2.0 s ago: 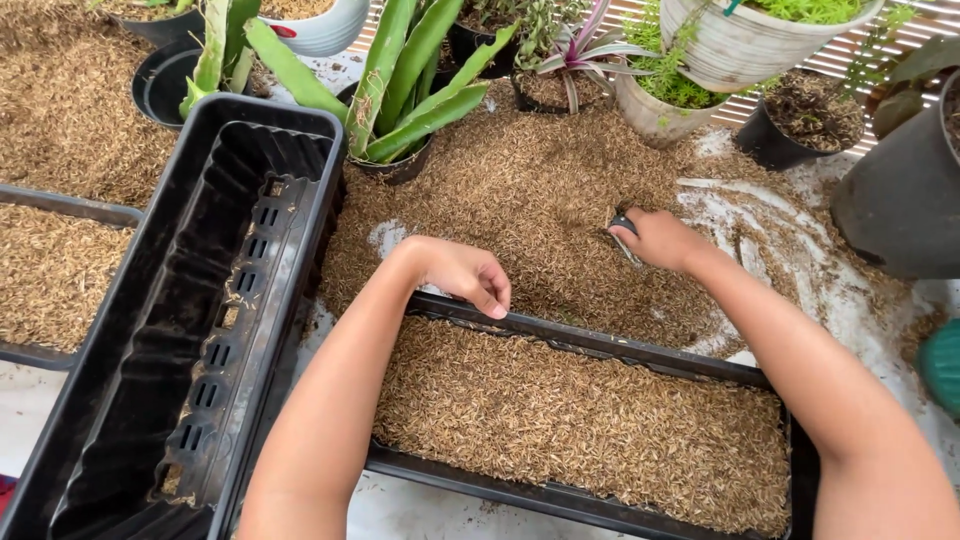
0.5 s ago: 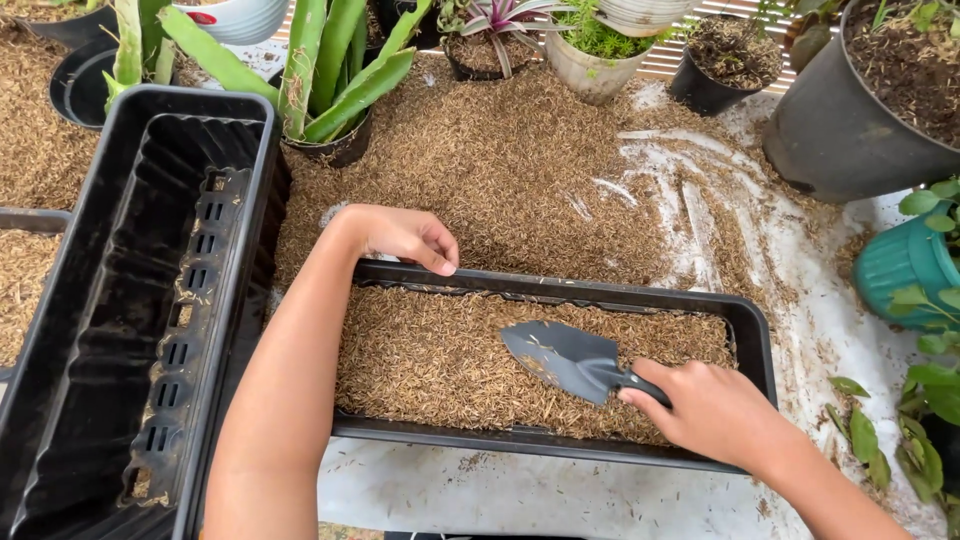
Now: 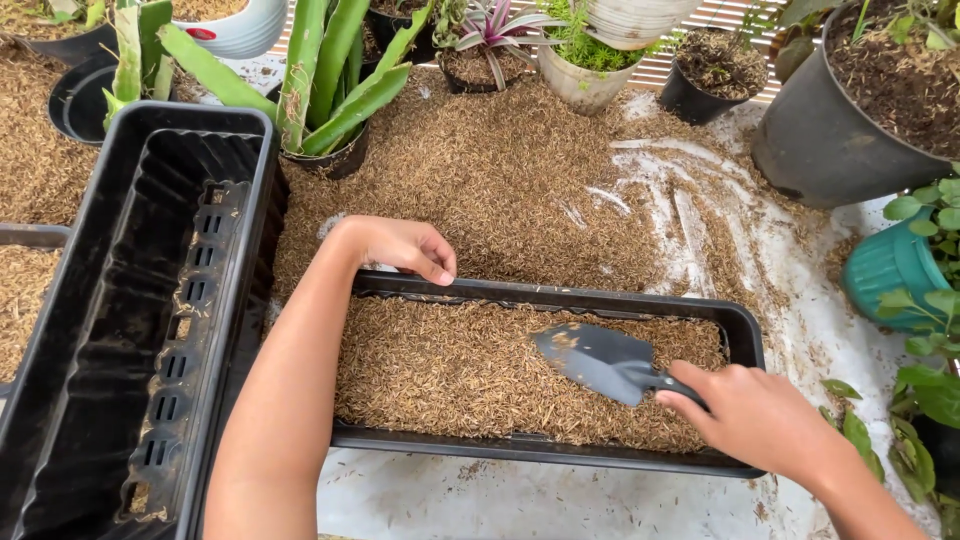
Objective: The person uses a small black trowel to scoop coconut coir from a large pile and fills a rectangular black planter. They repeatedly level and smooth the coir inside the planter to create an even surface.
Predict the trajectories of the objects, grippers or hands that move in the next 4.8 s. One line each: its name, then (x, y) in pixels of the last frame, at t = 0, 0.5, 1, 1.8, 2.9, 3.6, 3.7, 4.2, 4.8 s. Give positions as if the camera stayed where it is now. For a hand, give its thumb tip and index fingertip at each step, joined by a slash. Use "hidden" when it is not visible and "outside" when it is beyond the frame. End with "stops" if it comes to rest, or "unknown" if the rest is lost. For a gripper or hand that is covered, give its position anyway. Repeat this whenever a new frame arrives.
small black trowel: (615, 364) (627, 384) (646, 367) (638, 427) (703, 402) (678, 374) (682, 391) (679, 360) (684, 304)
right hand: (664, 397)/(673, 390) (673, 419)/(684, 400) (689, 407)/(706, 411) (690, 453)/(701, 445) (754, 429)/(759, 388) (741, 425)/(712, 377) (752, 432)/(717, 394) (741, 412)/(711, 367) (739, 354)/(734, 308)

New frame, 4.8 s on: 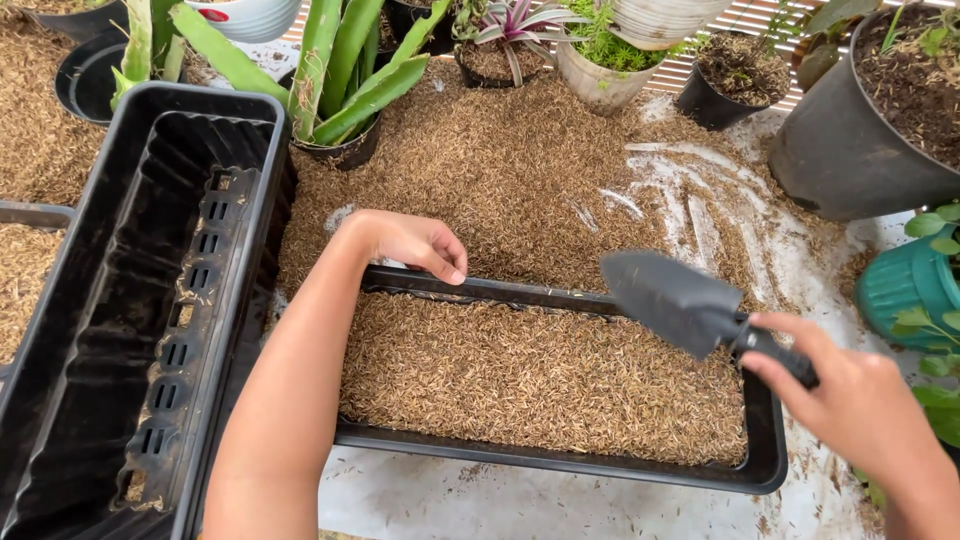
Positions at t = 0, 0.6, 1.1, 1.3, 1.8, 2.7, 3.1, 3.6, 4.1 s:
small black trowel: (699, 314) (569, 226) (551, 204) (583, 205) (717, 365) (760, 420) (780, 415) (742, 397) (670, 383)
left hand: (459, 280)/(452, 288) (469, 280)/(469, 280) (468, 281)/(469, 281) (467, 279)/(472, 279) (458, 282)/(455, 288) stops
right hand: (755, 367)/(751, 320) (589, 247)/(594, 237) (564, 219)/(572, 213) (612, 232)/(614, 222) (765, 407)/(762, 370) (814, 482)/(831, 477) (824, 483)/(849, 462) (795, 467)/(827, 468) (722, 442)/(745, 434)

